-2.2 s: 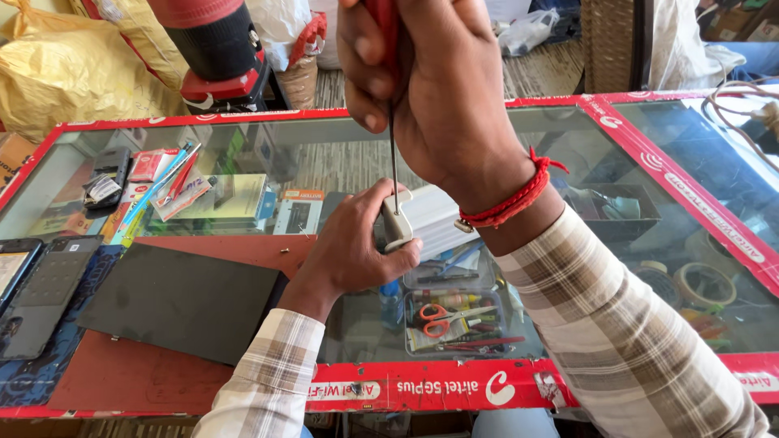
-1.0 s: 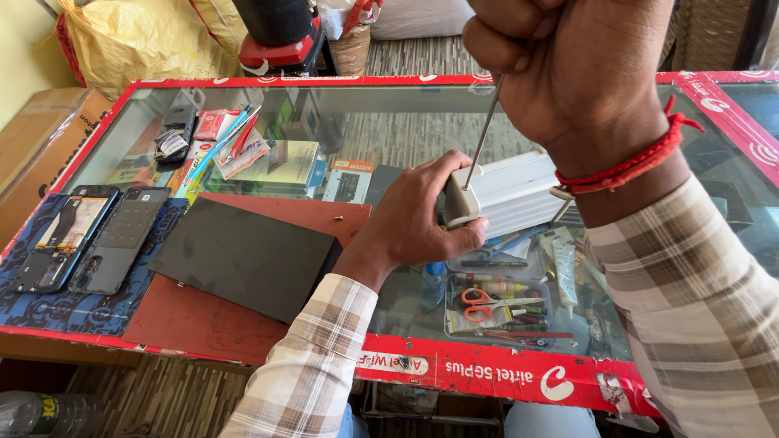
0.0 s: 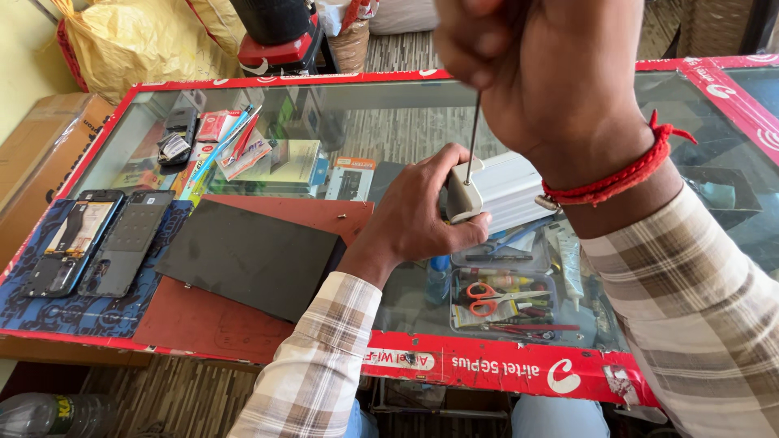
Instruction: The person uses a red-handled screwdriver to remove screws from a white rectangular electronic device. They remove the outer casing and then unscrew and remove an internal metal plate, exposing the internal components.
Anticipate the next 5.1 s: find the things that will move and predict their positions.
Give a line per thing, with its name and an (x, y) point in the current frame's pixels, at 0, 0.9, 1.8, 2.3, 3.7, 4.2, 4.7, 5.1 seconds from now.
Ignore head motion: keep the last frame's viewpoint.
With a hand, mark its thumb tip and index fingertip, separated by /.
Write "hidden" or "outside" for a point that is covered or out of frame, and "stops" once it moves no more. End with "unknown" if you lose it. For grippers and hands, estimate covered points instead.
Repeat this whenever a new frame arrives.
red-handled screwdriver: (478, 97) (514, 80) (514, 75) (512, 76) (577, 54) (579, 39) (581, 27) (582, 18)
white rectangular electronic device: (506, 192) (522, 188) (518, 189) (519, 189) (529, 188) stops
small metal screw: (467, 183) (467, 182) (467, 183) (469, 183) (482, 173) (483, 164) (392, 196) (346, 212)
left hand: (484, 222)/(467, 167) (489, 223)/(475, 167) (492, 223)/(479, 165) (495, 218)/(480, 163) (478, 182)/(464, 175) (479, 165)/(465, 165) (361, 182)/(362, 178) (341, 213)/(346, 201)
right hand: outside/(520, 31) outside/(606, 12) outside/(574, 32) outside/(573, 31) outside/(558, 27) (526, 54)/(541, 56) (516, 78)/(524, 70) (519, 85)/(529, 41)

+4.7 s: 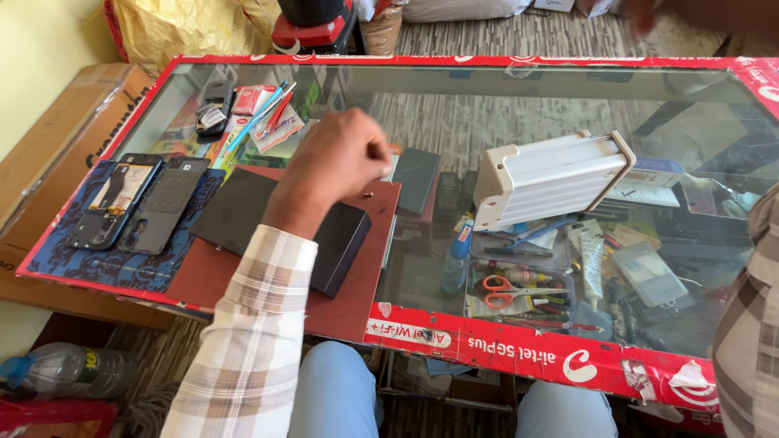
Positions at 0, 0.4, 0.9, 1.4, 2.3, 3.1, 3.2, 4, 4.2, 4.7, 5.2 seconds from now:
red-handled screwdriver: (629, 17) (631, 8) (642, 17) (573, 87) (614, 126) (627, 121) (629, 121) (630, 121) (646, 115) (666, 115) (665, 114)
white rectangular electronic device: (556, 179) (556, 179) (556, 179) (535, 171) (538, 162) (543, 160) (543, 161) (545, 162) (561, 155) (577, 157) (576, 154)
white plastic end cover: (492, 190) (492, 190) (492, 190) (480, 164) (483, 160) (488, 159) (489, 159) (489, 160) (483, 154) (468, 147) (460, 136)
small metal screw: (417, 180) (370, 194) (360, 194) stops
left hand: (387, 165)/(388, 161) (364, 195)/(370, 183) (535, 225)/(499, 112) (502, 194)/(485, 151) (512, 195)/(485, 148) (511, 196)/(484, 145) (512, 198)/(486, 147) (513, 199)/(486, 147) (512, 195)/(488, 140) (482, 174)/(468, 122) (468, 163)/(449, 111)
right hand: (556, 67)/(564, 60) (557, 75)/(571, 30) (583, 118)/(583, 47) (574, 168)/(554, 113) (575, 178)/(575, 139) (580, 172)/(579, 124) (579, 173)/(582, 126) (586, 174)/(587, 126) (607, 167)/(604, 118) (616, 166)/(616, 122) (618, 166)/(617, 123)

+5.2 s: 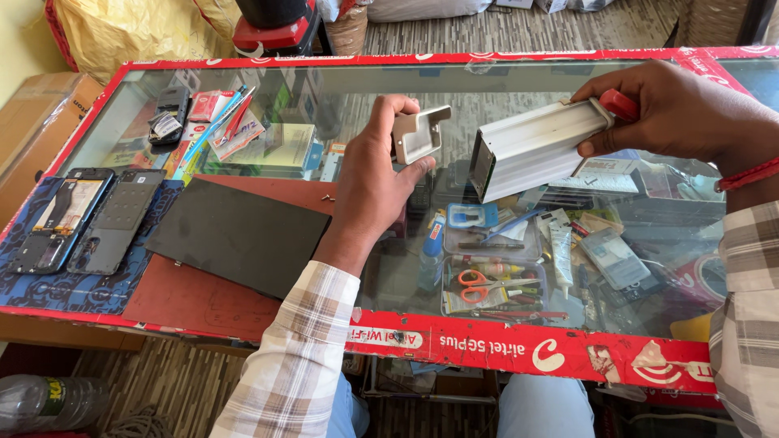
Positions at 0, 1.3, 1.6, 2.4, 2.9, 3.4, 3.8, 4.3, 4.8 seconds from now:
red-handled screwdriver: (620, 105) (624, 101) (623, 103) (630, 84) (589, 106) (579, 112) (578, 107) (584, 91) (582, 96)
white rectangular electronic device: (539, 147) (544, 146) (546, 147) (530, 128) (492, 133) (486, 133) (487, 133) (496, 112) (511, 128)
white plastic end cover: (419, 135) (413, 169) stops
left hand: (435, 160)/(412, 110) (476, 199)/(445, 132) (482, 213)/(472, 145) (493, 211)/(461, 107) (488, 183)/(440, 113) (484, 182)/(435, 112) (474, 173)/(436, 111) (467, 173)/(442, 106) (488, 216)/(456, 110)
right hand: (579, 157)/(576, 115) (592, 151)/(582, 108) (593, 149)/(576, 106) (577, 114)/(577, 77) (558, 108)/(532, 75) (561, 113)/(530, 83) (538, 113)/(525, 67) (533, 127)/(526, 53) (527, 188)/(511, 61)

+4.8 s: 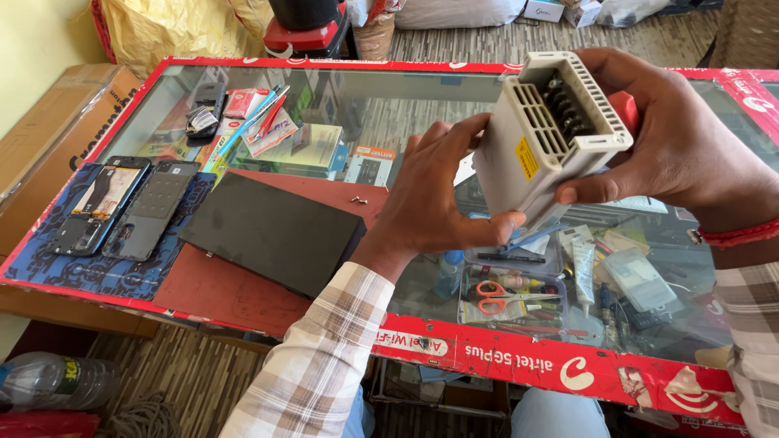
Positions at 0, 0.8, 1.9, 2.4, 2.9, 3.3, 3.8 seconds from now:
red-handled screwdriver: (622, 112) (607, 135) (615, 120) (638, 104) (646, 135) (632, 140) hidden
white rectangular electronic device: (545, 140) (535, 145) (541, 146) (557, 140) (580, 120) (568, 120) (563, 114)
left hand: (515, 227)/(489, 119) (514, 225)/(484, 117) (509, 219)/(495, 129) (519, 215)/(509, 140) (529, 209)/(519, 168) (515, 187)/(511, 172) (499, 203)/(512, 148)
right hand: (558, 202)/(549, 73) (549, 217)/(537, 82) (553, 191)/(544, 90) (575, 148)/(573, 88) (624, 57)/(594, 107) (623, 46)/(586, 106) (613, 65)/(609, 122)

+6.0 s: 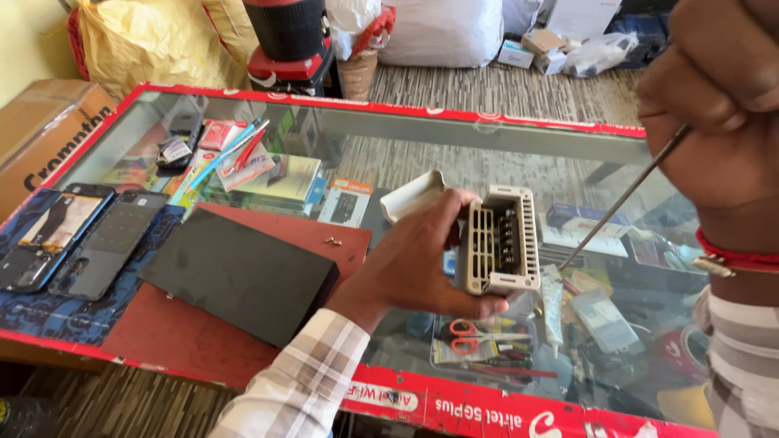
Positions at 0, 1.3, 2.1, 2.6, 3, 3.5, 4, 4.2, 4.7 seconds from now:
red-handled screwdriver: (669, 148) (625, 120) (591, 175) (603, 167) (589, 174) (603, 178) (601, 169) (606, 171) (600, 175)
white rectangular electronic device: (503, 243) (486, 238) (489, 236) (493, 236) (494, 235) stops
left hand: (501, 305)/(480, 205) (483, 303)/(471, 208) (486, 299)/(470, 199) (493, 299)/(473, 203) stops
right hand: outside outside/(670, 66) outside/(696, 69) outside/(715, 74) outside/(676, 60) outside/(744, 81) outside/(713, 88) (744, 19)/(738, 102) outside/(724, 83)

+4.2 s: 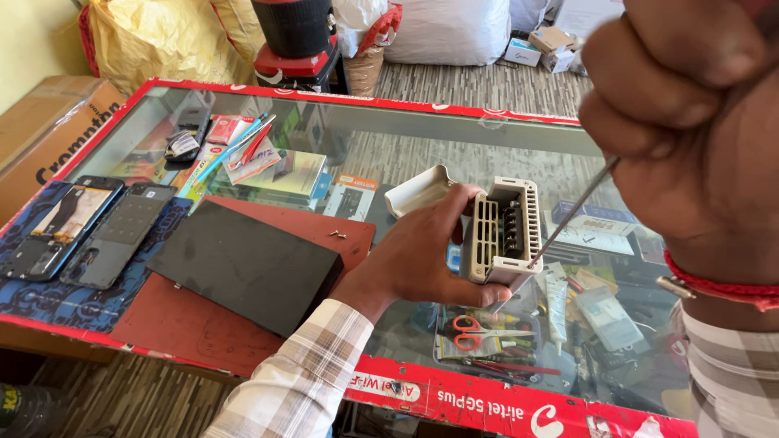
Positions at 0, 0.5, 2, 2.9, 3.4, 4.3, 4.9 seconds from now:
red-handled screwdriver: (611, 164) (605, 168) (616, 166) (615, 173) (644, 140) (613, 159) (662, 147)
left hand: (501, 299)/(483, 203) (498, 299)/(483, 201) (501, 299)/(485, 201) (501, 298)/(485, 203) (499, 298)/(482, 202) (507, 300)/(486, 179) (508, 281)/(517, 270)
right hand: (753, 9)/(746, 94) outside/(732, 73) (748, 25)/(752, 110) (754, 8)/(727, 103) (758, 10)/(716, 109) outside/(700, 90) outside

